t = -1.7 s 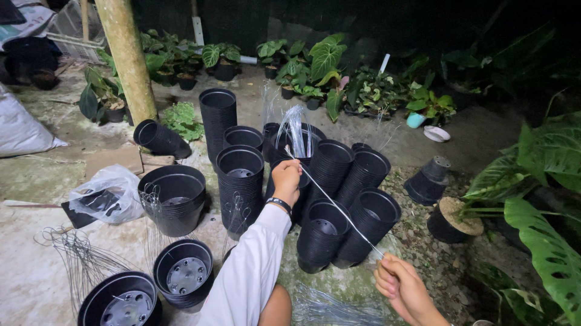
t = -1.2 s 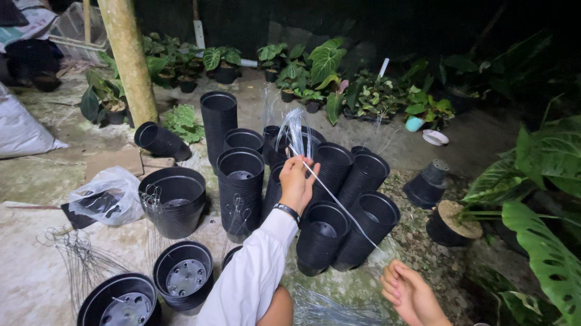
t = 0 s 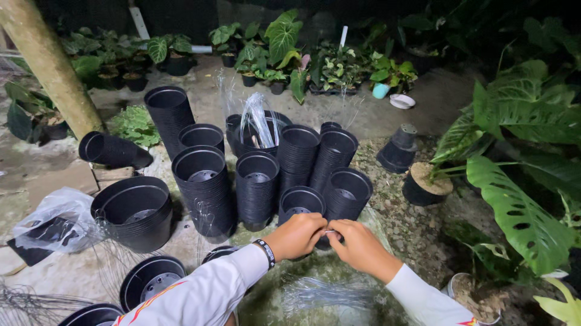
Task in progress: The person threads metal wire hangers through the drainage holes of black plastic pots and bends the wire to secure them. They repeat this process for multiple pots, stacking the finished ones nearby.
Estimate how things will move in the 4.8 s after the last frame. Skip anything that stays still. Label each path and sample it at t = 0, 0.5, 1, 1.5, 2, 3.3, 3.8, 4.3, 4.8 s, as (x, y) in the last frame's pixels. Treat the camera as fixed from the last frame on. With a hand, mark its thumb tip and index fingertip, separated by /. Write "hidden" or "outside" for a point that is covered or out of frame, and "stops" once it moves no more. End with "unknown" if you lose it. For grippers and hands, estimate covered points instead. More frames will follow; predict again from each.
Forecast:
metal wire hanger: (326, 232) (326, 230) (329, 229) (333, 228) (323, 232) (319, 219) (317, 220) (319, 221) (321, 215)
left hand: (322, 234)/(323, 229) (320, 232)/(321, 230) (320, 223)/(321, 222) (294, 230)/(299, 228) (290, 219)/(293, 211) (318, 217)/(322, 212) (315, 216)/(318, 213) (317, 224)/(327, 211) (314, 225)/(323, 210)
right hand: (330, 236)/(331, 233) (327, 233)/(327, 230) (324, 223)/(328, 227) (372, 229)/(377, 233) (379, 253)/(376, 259) (331, 233)/(326, 228) (320, 235)/(321, 230) (326, 236)/(324, 230) (334, 233)/(331, 229)

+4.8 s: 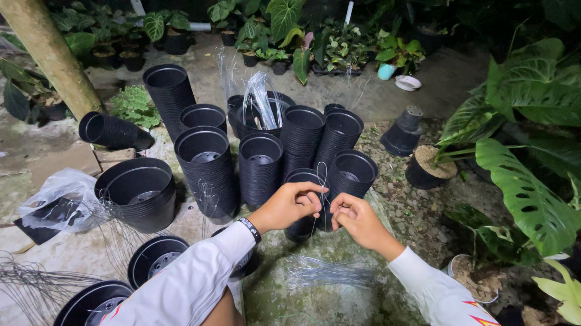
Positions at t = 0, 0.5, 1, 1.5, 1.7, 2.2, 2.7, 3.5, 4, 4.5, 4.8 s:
left hand: (317, 207)/(325, 193) (319, 204)/(318, 200) (322, 203)/(317, 202) (317, 204)/(317, 200) (318, 203)/(319, 201) (321, 208)/(322, 208) (322, 210)/(321, 211) (319, 199)/(323, 199) (316, 201)/(319, 203) stops
right hand: (337, 216)/(333, 212) (332, 214)/(330, 213) (328, 212)/(327, 214) (331, 209)/(331, 211) (326, 218)/(325, 218) (327, 217)/(325, 221) (324, 223)/(324, 224) (320, 224)/(323, 216) (326, 224)/(327, 223) (327, 220)/(330, 222) (328, 219)/(331, 222)

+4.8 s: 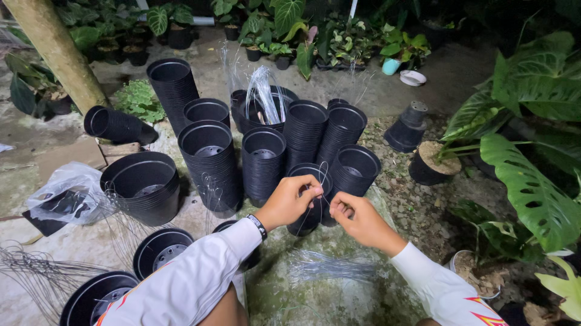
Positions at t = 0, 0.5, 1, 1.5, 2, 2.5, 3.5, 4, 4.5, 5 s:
metal wire hanger: (320, 197) (331, 199) (337, 198) (337, 198) (338, 199) (338, 199) (303, 190) (301, 190) (296, 178) (299, 178)
left hand: (320, 190)/(319, 194) (328, 205)/(325, 206) (338, 207)/(332, 206) (337, 203)/(331, 202) (335, 208)/(334, 208) (338, 207)/(337, 206) (271, 155)/(274, 160) (269, 157)/(274, 163) (272, 143)/(274, 146) (271, 144)/(274, 146)
right hand: (332, 212)/(335, 214) (339, 200)/(334, 190) (340, 194)/(339, 195) (338, 197)/(338, 200) (342, 196)/(340, 198) (341, 196)/(340, 199) (374, 220)/(374, 213) (379, 207)/(382, 204) (368, 215)/(367, 223) (384, 197)/(386, 190)

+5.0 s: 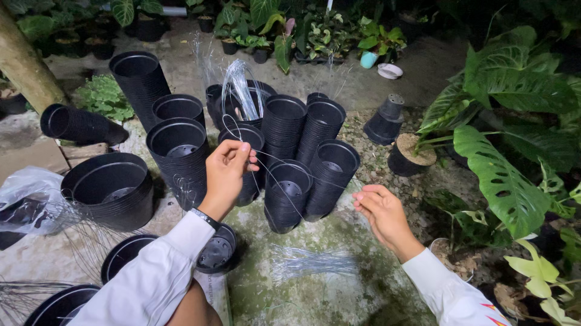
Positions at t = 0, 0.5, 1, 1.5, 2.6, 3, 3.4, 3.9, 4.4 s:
left hand: (246, 146)/(249, 148) (243, 145)/(246, 147) (242, 143)/(246, 146) (243, 144)/(244, 147) (241, 146)/(242, 150) (247, 148)/(249, 151) (247, 149)/(249, 150) (261, 153)/(264, 154) (263, 154)/(265, 154)
right hand: (362, 195)/(364, 188) (358, 195)/(358, 192) (349, 210)/(347, 214) (340, 249)/(347, 257) (331, 232)/(331, 228) (331, 231)/(333, 229) (334, 227)/(333, 223) (327, 235)/(326, 231) (327, 244)/(327, 246)

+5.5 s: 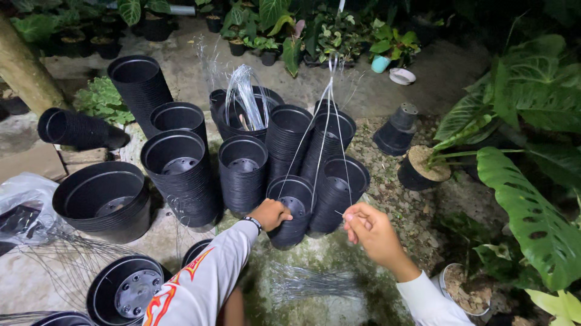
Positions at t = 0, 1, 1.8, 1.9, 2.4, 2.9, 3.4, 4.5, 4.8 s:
metal wire hanger: (322, 149) (329, 139) (306, 177) (314, 173) (314, 187) (313, 196) (303, 192) (243, 199) (310, 192)
small black plastic pot: (290, 199) (311, 265) outside (295, 325) (285, 318) (283, 321) stops
left hand: (292, 216)/(288, 216) (285, 314)/(291, 312) (260, 283)/(258, 273) (252, 280)/(252, 274) (255, 257)/(258, 257) (257, 257)/(263, 258) (256, 258)/(261, 258) (253, 258)/(259, 260) (247, 264)/(251, 266)
right hand: (348, 216)/(344, 218) (359, 232)/(356, 235) (361, 302)/(358, 306) (364, 304)/(361, 306) outside/(349, 323) outside outside outside outside/(349, 323)

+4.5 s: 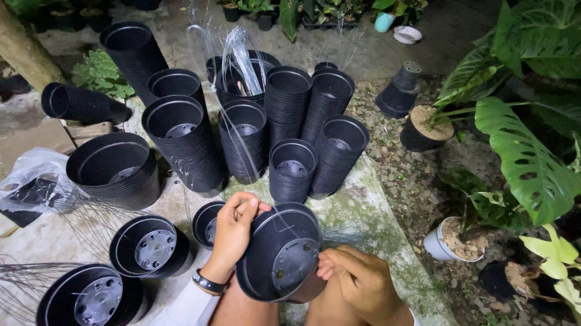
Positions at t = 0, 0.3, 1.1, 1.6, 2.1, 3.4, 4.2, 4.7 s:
metal wire hanger: (241, 145) (304, 137) (316, 135) (325, 135) (324, 135) (310, 141) (327, 139) (336, 147)
small black plastic pot: (281, 254) (283, 255) (289, 253) (292, 253) (288, 254) (291, 254) (297, 277) (295, 293)
left hand: (254, 201)/(260, 203) (249, 205)/(253, 207) (254, 213)/(258, 216) (262, 218)/(266, 222) (261, 217)/(265, 221) (243, 216)/(241, 211) (231, 220)/(236, 213) (228, 219)/(231, 215)
right hand: (336, 259)/(325, 252) (342, 257)/(341, 249) (334, 242)/(333, 230) (326, 248)/(340, 228) (326, 245)/(336, 230) (303, 257)/(317, 227) (353, 70)/(342, 73) (360, 87)/(354, 100)

